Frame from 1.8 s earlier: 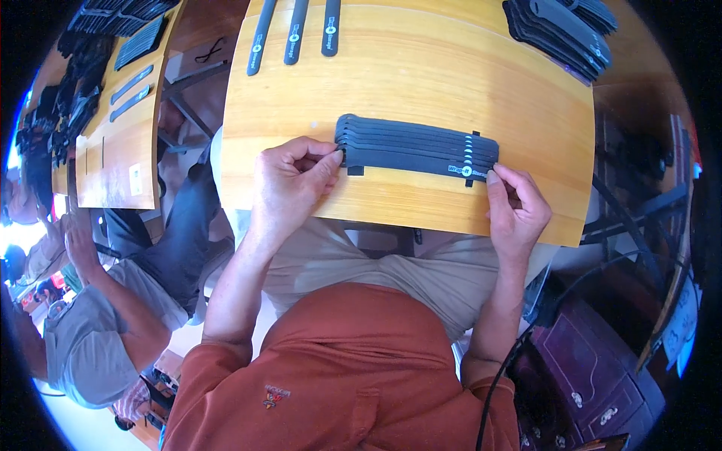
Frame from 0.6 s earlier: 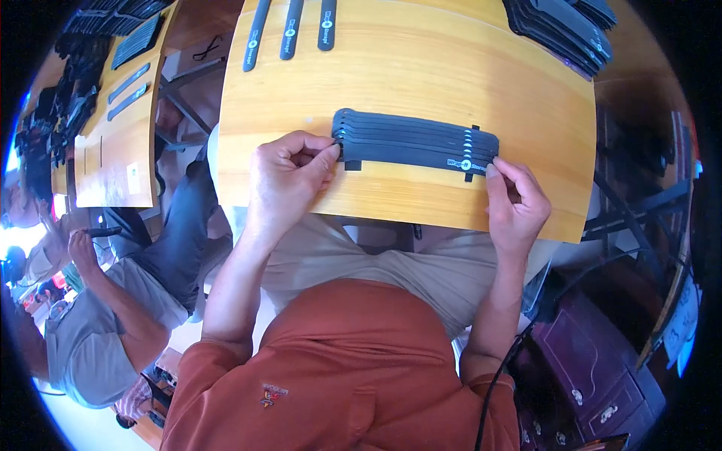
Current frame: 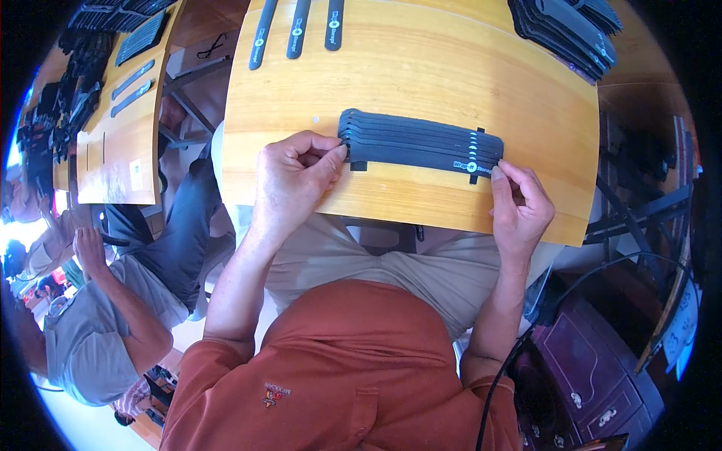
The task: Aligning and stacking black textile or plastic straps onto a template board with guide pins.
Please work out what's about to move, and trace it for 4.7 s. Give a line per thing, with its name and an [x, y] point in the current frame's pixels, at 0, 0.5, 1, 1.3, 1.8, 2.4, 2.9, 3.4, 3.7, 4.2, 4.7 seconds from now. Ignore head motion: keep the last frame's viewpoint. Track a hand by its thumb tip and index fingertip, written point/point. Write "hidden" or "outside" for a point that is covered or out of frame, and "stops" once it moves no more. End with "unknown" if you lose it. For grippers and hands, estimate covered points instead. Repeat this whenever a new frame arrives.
left hand: [341, 150]/[341, 151] [342, 151]/[339, 151] [339, 150]/[340, 153] [342, 149]/[340, 151] [344, 148]/[341, 150] [343, 149]/[339, 150] [341, 149]/[337, 148] [342, 146]/[339, 143] [341, 144]/[337, 141] [340, 150]/[336, 141] [344, 172]/[345, 149]
right hand: [496, 172]/[499, 163] [495, 171]/[497, 164] [495, 172]/[497, 165] [496, 172]/[499, 165] [496, 170]/[498, 162] [495, 170]/[497, 163] [495, 167]/[498, 162] [499, 166]/[498, 160] [484, 174]/[487, 161] [356, 194]/[371, 152] [400, 196]/[418, 160]

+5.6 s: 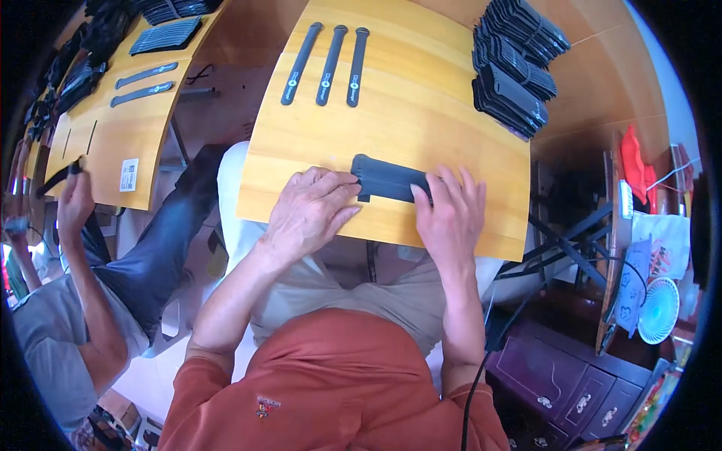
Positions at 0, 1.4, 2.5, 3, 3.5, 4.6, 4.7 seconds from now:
black strap with logo: [358, 65] [428, 111] [513, 220] [442, 221] [406, 203] stops
black strap with logo: [331, 64] [379, 74] [360, 87] stops
black strap with logo: [300, 63] [360, 54] stops
left hand: [354, 212]/[354, 189] [381, 80]/[376, 55] [461, 220]/[485, 171] [383, 218]/[380, 211] [348, 193]/[348, 189] [339, 191]/[336, 188] [338, 191]/[335, 188]
right hand: [416, 191]/[428, 175] [439, 152]/[444, 153] [503, 263]/[516, 255] [487, 235]/[490, 226] [453, 219]/[456, 211] [457, 212]/[457, 204] [457, 213]/[457, 204]

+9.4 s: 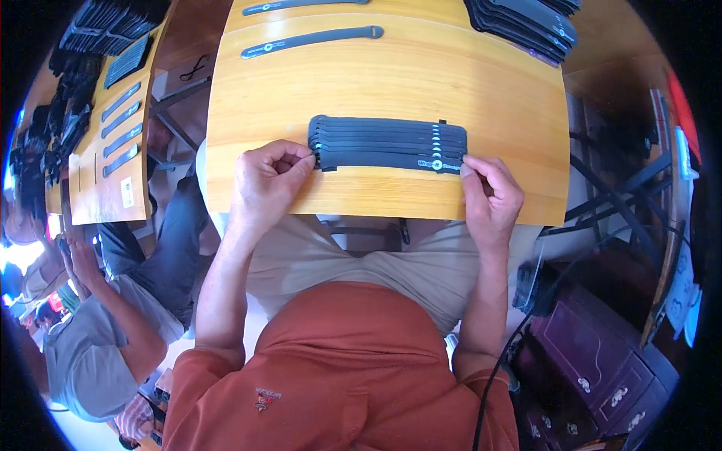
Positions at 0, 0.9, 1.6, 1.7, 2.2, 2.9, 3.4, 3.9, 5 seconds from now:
black strap with logo: [389, 160] [386, 159] [387, 159] [387, 159] [387, 158] [388, 156] [387, 155] [385, 157] [410, 158]
right hand: [467, 169]/[465, 160] [466, 166]/[463, 158] [466, 165]/[463, 156] [466, 165]/[463, 156] [465, 165]/[463, 158] [467, 171]/[465, 152] [458, 167]/[461, 154] [457, 165]/[461, 158] [333, 162]/[334, 152]

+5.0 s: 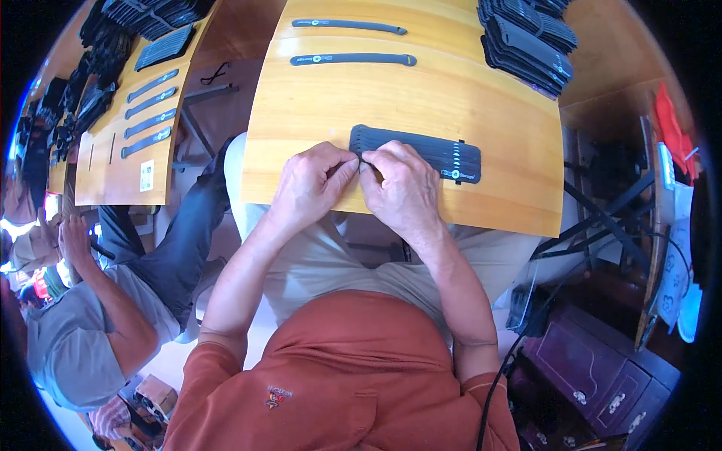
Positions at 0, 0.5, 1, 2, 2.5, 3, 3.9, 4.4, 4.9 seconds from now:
black strap with logo: [433, 170] [438, 172] [425, 164] [526, 187] [439, 287] [418, 225] [413, 169] stops
left hand: [352, 167]/[351, 157] [353, 179]/[352, 167] [354, 179]/[354, 166] [418, 230]/[424, 187] [433, 282]/[447, 274] [373, 221]/[372, 209] [345, 161]/[344, 153] stops
right hand: [367, 168]/[368, 160] [378, 164]/[377, 161] [476, 166]/[475, 166] [511, 224]/[521, 221] [433, 287]/[459, 272] [467, 239]/[467, 226] [474, 179]/[473, 167] [477, 178]/[478, 171] [479, 178]/[480, 172]

